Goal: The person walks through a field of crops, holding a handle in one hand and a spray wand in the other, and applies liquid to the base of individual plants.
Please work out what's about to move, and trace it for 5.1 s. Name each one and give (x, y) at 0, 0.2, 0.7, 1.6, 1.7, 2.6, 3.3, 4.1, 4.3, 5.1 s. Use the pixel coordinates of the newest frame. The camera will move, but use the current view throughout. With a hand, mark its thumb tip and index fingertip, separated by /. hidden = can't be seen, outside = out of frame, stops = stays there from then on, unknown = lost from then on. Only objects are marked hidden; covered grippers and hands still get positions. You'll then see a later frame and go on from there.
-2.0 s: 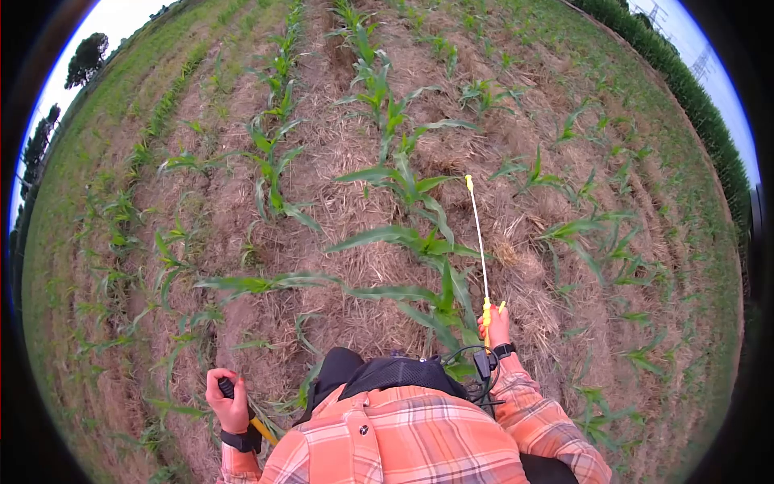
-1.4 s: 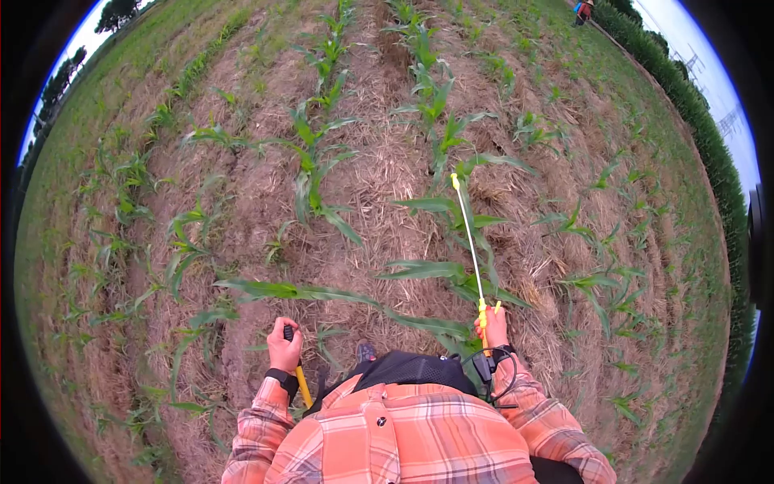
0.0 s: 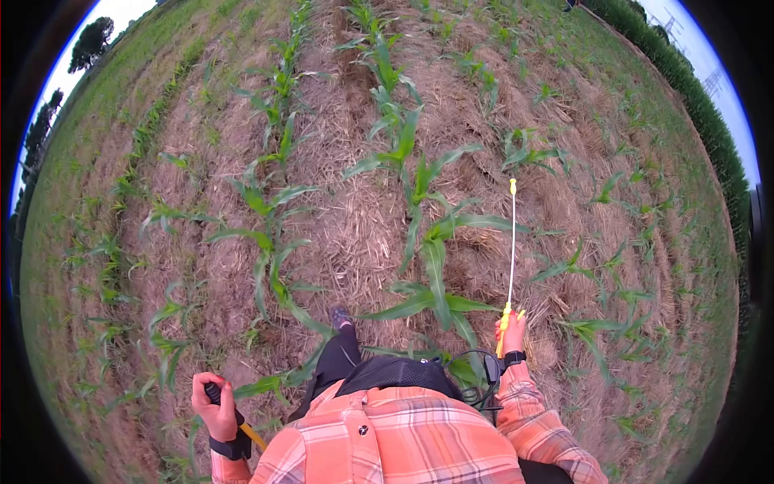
white spray wand with yellow nozzle and grip: (513, 264) (476, 238) (320, 200) (389, 128) (408, 125) (381, 79) (294, 73) (408, 40) (410, 36) (299, 32)
yellow pump lever with black grip: (233, 416) (248, 340) (216, 301) (250, 184) (255, 174) (241, 121) (221, 84) (271, 44) (269, 44) (244, 40)
left hand: (226, 383)/(219, 382) (247, 306)/(243, 303) (215, 272)/(211, 271) (252, 164)/(249, 159) (257, 155)/(254, 150) (245, 110)/(243, 107) (221, 79)/(218, 77) (273, 41)/(272, 38) (272, 40)/(271, 38) (247, 38)/(244, 36)
right hand: (514, 311)/(511, 316) (485, 283)/(483, 289) (363, 230)/(367, 236) (413, 156)/(415, 161) (428, 154)/(429, 159) (395, 97)/(396, 102) (326, 77)/(329, 80) (410, 51)/(409, 56) (409, 48)/(408, 52) (318, 33)/(320, 35)

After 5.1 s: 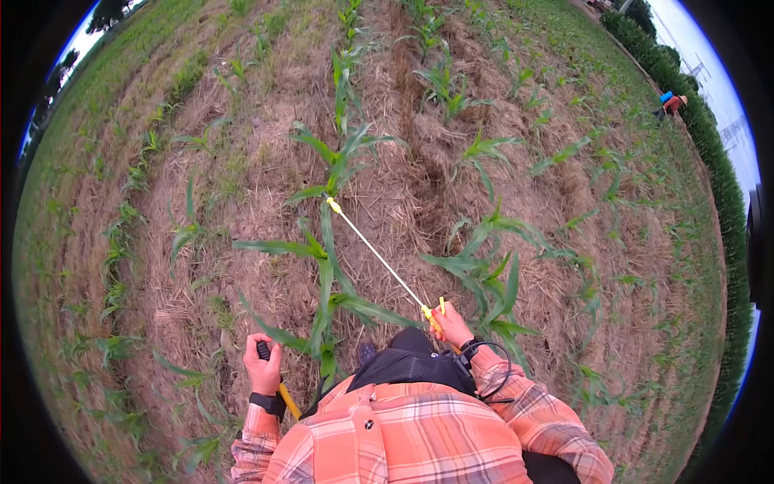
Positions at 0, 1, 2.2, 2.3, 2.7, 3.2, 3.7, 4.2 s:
white spray wand with yellow nozzle and grip: (385, 264) (513, 188) (368, 108) (384, 106) (465, 100) (472, 86) (379, 54) (388, 44)
yellow pump lever with black grip: (278, 381) (308, 229) (279, 126) (291, 108) (322, 79) (319, 55) (300, 55) (310, 37)
left hand: (275, 345)/(268, 343) (307, 199)/(303, 193) (280, 113)/(276, 108) (292, 96)/(289, 91) (323, 68)/(322, 63) (323, 48)/(321, 44) (303, 50)/(301, 47) (310, 32)/(308, 29)
right hand: (434, 311)/(436, 313) (517, 223)/(514, 227) (406, 130)/(408, 136) (416, 129)/(419, 133) (475, 123)/(474, 128) (475, 101)/(473, 106) (406, 67)/(408, 70) (409, 58)/(411, 62)

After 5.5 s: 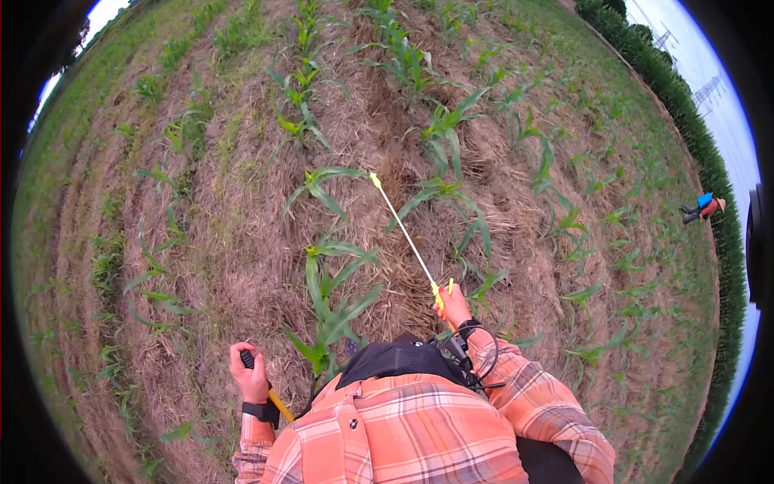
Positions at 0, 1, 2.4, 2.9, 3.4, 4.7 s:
white spray wand with yellow nozzle and grip: (411, 244) (482, 157) (362, 81) (450, 72) (416, 55) (417, 24)
yellow pump lever with black grip: (266, 388) (292, 238) (263, 109) (293, 71) (288, 57) (310, 7)
left hand: (258, 355)/(252, 351) (289, 210)/(285, 203) (265, 99)/(261, 94) (293, 64)/(292, 59) (291, 51)/(289, 49) (308, 5)/(307, 3)
right hand: (442, 288)/(443, 292) (492, 192)/(490, 198) (389, 103)/(391, 108) (454, 90)/(452, 96) (424, 69)/(424, 74) (424, 35)/(424, 38)

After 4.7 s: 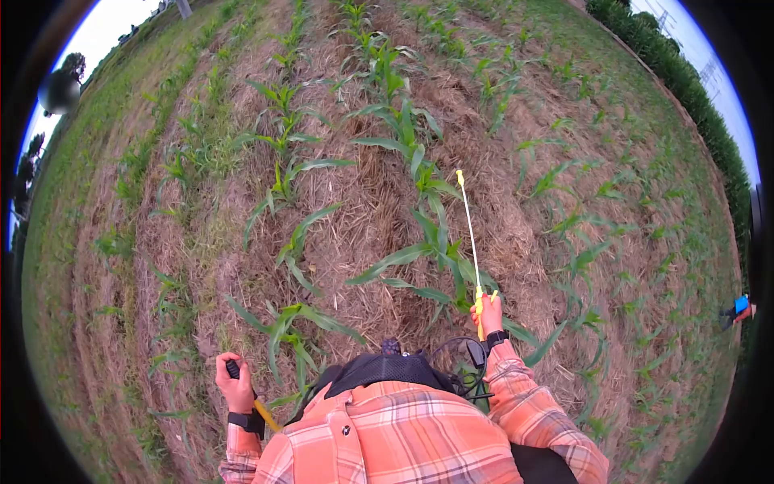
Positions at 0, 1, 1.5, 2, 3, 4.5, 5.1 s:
white spray wand with yellow nozzle and grip: (472, 244) (313, 206) (308, 185) (426, 125) (303, 95) (402, 45) (311, 35)
yellow pump lever with black grip: (252, 396) (209, 307) (204, 266) (225, 184) (211, 135) (261, 55) (241, 54)
left hand: (243, 365)/(237, 361) (208, 280)/(202, 276) (204, 243)/(199, 239) (228, 166)/(224, 161) (214, 126)/(211, 123) (265, 52)/(264, 49) (244, 51)/(242, 49)
right hand: (486, 294)/(483, 298) (357, 237)/(362, 241) (349, 207)/(354, 211) (436, 154)/(435, 160) (329, 105)/(332, 109) (402, 56)/(402, 61) (326, 38)/(329, 41)

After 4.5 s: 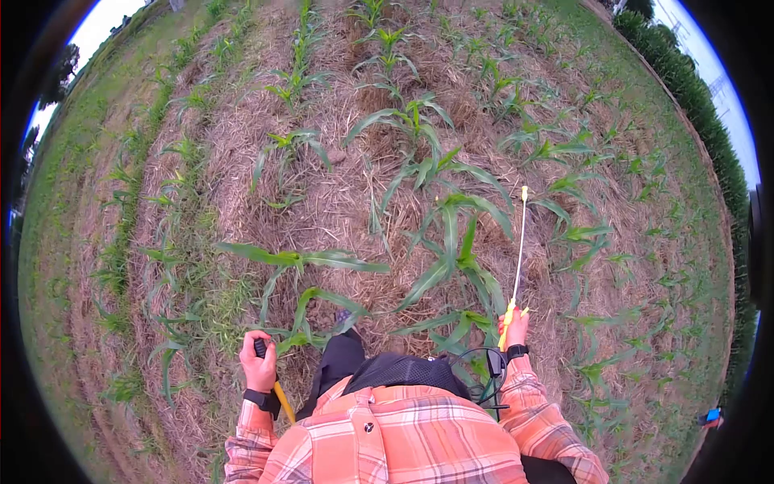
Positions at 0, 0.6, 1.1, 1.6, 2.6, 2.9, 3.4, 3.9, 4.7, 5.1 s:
white spray wand with yellow nozzle and grip: (519, 264) (344, 197) (318, 170) (439, 123) (374, 81) (312, 76) (337, 55) (416, 43) (339, 29) (302, 30)
yellow pump lever with black grip: (273, 379) (215, 326) (198, 281) (240, 177) (236, 109) (232, 102) (256, 61) (275, 43) (252, 32) (246, 22)
left hand: (270, 343)/(265, 338) (214, 294)/(209, 289) (195, 251)/(188, 247) (244, 154)/(240, 149) (241, 98)/(237, 94) (236, 93)/(232, 90) (256, 55)/(253, 52) (276, 39)/(274, 36) (255, 30)/(253, 28) (248, 21)/(246, 19)
right hand: (518, 306)/(513, 310) (386, 242)/(390, 247) (364, 200)/(367, 204) (452, 156)/(450, 162) (391, 99)/(393, 104) (345, 87)/(348, 90) (362, 66)/(365, 70) (422, 57)/(420, 60) (352, 35)/(353, 39) (327, 31)/(329, 34)

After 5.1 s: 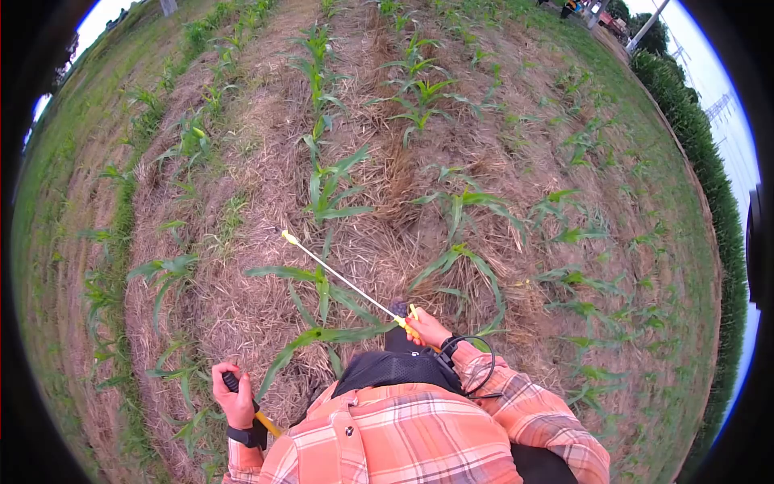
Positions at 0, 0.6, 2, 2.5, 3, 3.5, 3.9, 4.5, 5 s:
white spray wand with yellow nozzle and grip: (347, 282) (463, 223) (325, 161) (392, 126) (474, 105) (423, 83) (348, 67) (381, 58) (443, 51)
yellow pump lever with black grip: (252, 408) (308, 291) (249, 211) (276, 144) (302, 102) (292, 82) (283, 70) (299, 42) (318, 22)
left hand: (243, 374)/(235, 371) (308, 258)/(304, 253) (253, 188)/(248, 183) (278, 128)/(274, 123) (303, 92)/(301, 87) (294, 75)/(292, 71) (285, 63)/(283, 61) (298, 38)/(297, 36) (319, 19)/(317, 18)
right hand: (407, 319)/(409, 321) (482, 264)/(483, 268) (379, 181)/(383, 186) (421, 154)/(421, 160) (477, 127)/(474, 132) (435, 101)/(435, 106) (382, 77)/(384, 82) (400, 70)/(402, 74) (445, 62)/(441, 65)

